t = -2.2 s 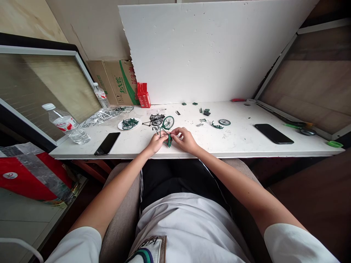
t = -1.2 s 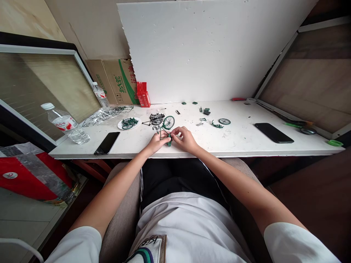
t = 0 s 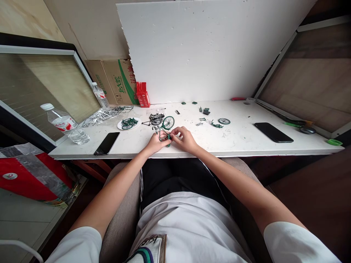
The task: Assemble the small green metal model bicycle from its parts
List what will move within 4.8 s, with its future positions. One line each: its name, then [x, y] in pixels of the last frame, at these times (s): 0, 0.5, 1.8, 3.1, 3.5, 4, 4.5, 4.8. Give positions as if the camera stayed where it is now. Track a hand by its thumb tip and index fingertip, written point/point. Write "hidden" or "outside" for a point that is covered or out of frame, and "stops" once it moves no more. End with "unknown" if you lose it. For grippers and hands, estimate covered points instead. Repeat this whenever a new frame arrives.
right hand: [171, 135]/[171, 136] [172, 133]/[172, 131] [204, 125]/[202, 125] [202, 126]/[202, 125] [201, 126]/[201, 127] [198, 128]/[197, 128] stops

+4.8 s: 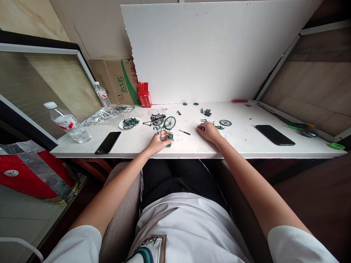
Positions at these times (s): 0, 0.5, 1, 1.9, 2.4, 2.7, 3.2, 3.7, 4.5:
right hand: [198, 129]/[197, 130] [198, 126]/[196, 128] [175, 132]/[174, 134] [174, 135]/[173, 137] [175, 135]/[174, 137] [176, 136]/[174, 138] [174, 136]/[174, 138] [177, 138]/[175, 139] [175, 136]/[173, 135]

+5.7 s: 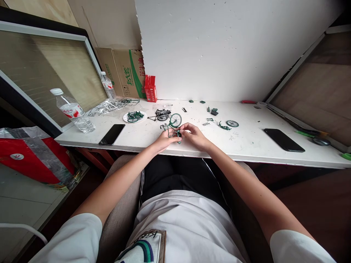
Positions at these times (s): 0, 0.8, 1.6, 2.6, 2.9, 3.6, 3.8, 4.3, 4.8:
partly assembled green model bicycle: [173, 128] [170, 126] [162, 123] stops
small thin black screwdriver: hidden [190, 124] [179, 129] stops
left hand: [182, 139]/[180, 131] [180, 135]/[177, 128] [174, 132]/[169, 126] stops
right hand: [181, 130]/[181, 130] [192, 124]/[192, 127] [184, 129]/[181, 129] [182, 131]/[179, 131] stops

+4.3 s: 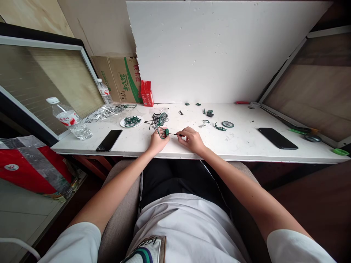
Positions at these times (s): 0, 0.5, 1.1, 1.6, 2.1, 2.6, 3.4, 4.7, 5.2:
right hand: [179, 135]/[176, 135] [179, 135]/[176, 135] [179, 135]/[176, 135] [179, 135]/[176, 136] [179, 135]/[176, 135] [178, 135]/[176, 136] [177, 135]/[182, 142] [178, 136]/[178, 137] [178, 135]/[179, 139]

